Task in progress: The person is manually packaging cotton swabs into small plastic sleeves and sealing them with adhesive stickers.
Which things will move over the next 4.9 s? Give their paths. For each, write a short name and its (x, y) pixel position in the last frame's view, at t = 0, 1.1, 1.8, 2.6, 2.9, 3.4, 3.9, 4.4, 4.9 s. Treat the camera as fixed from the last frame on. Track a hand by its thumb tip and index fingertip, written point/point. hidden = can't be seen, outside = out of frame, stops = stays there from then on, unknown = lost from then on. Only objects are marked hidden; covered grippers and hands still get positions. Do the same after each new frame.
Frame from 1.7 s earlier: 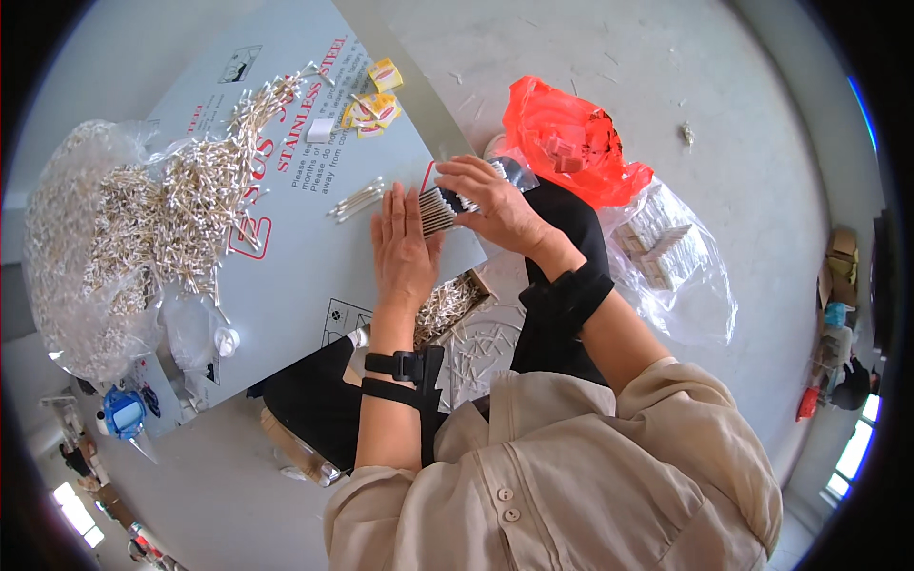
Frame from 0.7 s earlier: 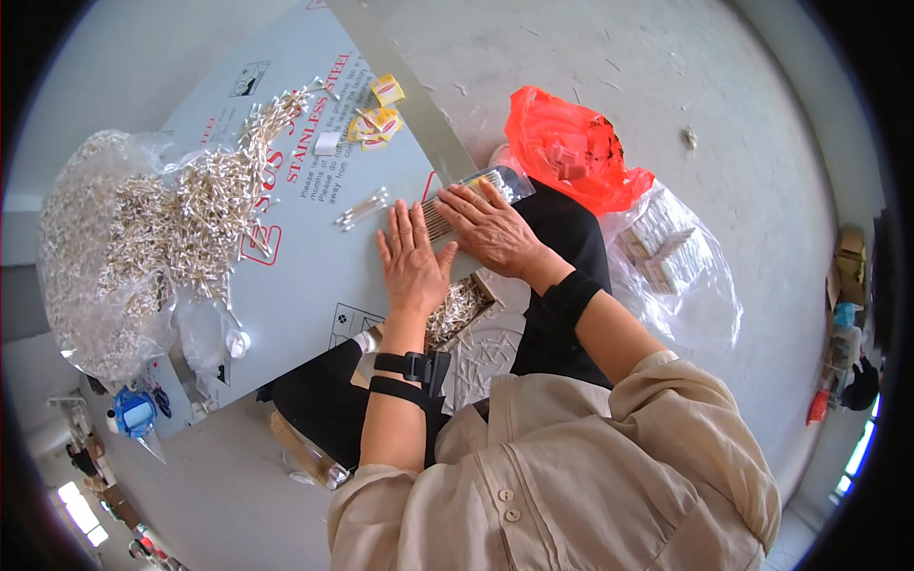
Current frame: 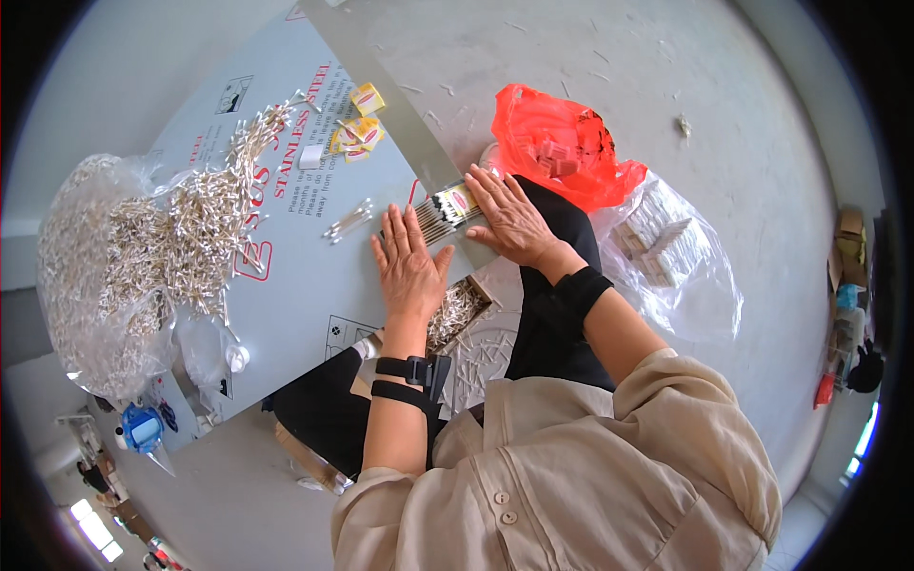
clear plastic sleeve with yellow label: hidden (459, 202) (456, 205) (472, 197) stops
flat black guide strip: (438, 214) (394, 235) (396, 240) (396, 241) (404, 235) (405, 236) (422, 224) stops
row of cotton swabs: (433, 218) (440, 214) (438, 216) (442, 213) (453, 206) (459, 203) stops
small bunch of cotton swabs: (348, 221) (348, 221) (348, 221) (348, 221) (348, 221) (348, 221) (348, 221) (352, 227) (340, 259)
left hand: (450, 246)/(404, 208) (468, 233)/(423, 197) (414, 208)/(387, 190) (410, 211)/(390, 191) (428, 203)/(407, 184) (434, 200)/(411, 181) (338, 252)/(329, 242) (265, 252)/(258, 259) (326, 258)/(310, 255)

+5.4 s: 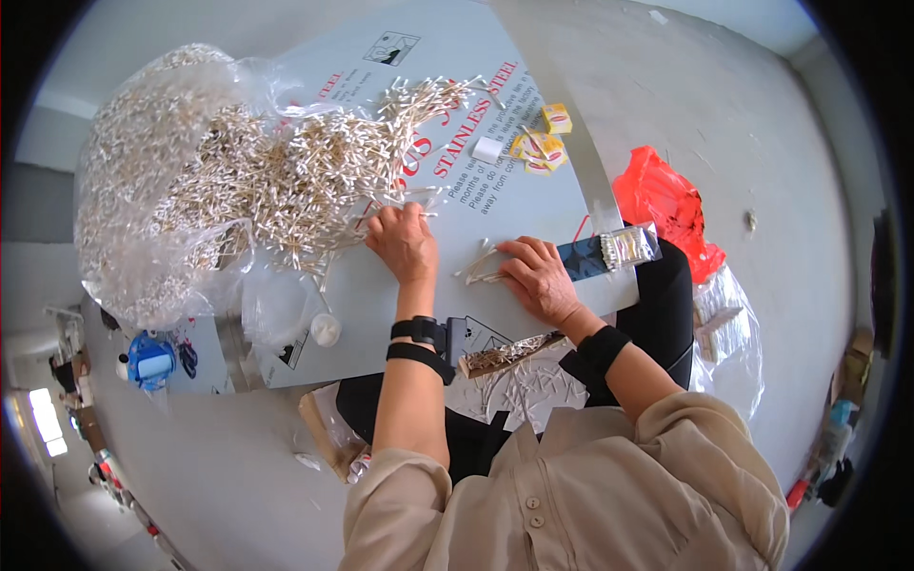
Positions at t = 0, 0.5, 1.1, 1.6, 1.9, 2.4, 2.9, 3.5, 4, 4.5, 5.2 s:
small bunch of cotton swabs: (483, 267) (486, 265) (489, 269) (491, 269) (491, 272) (493, 267) (500, 267) (523, 259) (505, 265) stops
loose handful of cotton swabs: (400, 204) (433, 239) (413, 246) stops
left hand: (420, 223)/(418, 213) (466, 268)/(469, 246) (458, 286)/(462, 269) (480, 297)/(477, 290) (468, 293)/(470, 289) (460, 284)/(457, 277) (479, 269)/(479, 258) (530, 280)/(495, 237) (466, 264)/(445, 237) (474, 266)/(451, 241) (505, 297)/(507, 291)
right hand: (509, 280)/(510, 270) (497, 278)/(493, 232) (512, 268)/(508, 251) (511, 266)/(506, 255) (516, 267)/(509, 255) (531, 262)/(523, 255) (528, 273)/(522, 264) (550, 260)/(545, 242) (543, 245)/(536, 222) (548, 225)/(536, 203) (580, 234)/(556, 222)

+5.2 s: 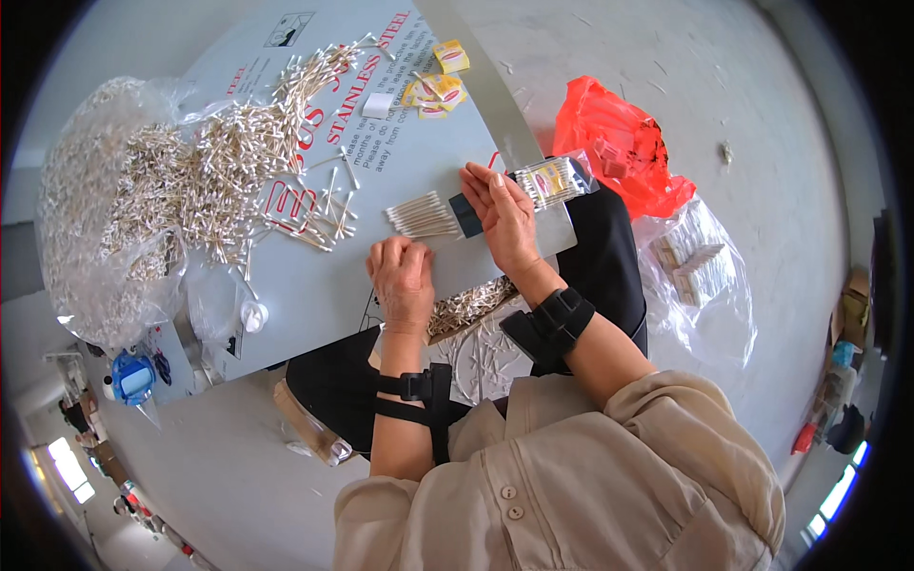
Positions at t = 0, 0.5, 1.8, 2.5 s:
left hand: (427, 256)/(425, 249) (401, 208)/(374, 181) (419, 250)/(418, 244) (423, 221)/(388, 190)
right hand: (495, 175)/(470, 166) (478, 178)/(458, 165) (481, 175)/(462, 165) (474, 174)/(452, 161)

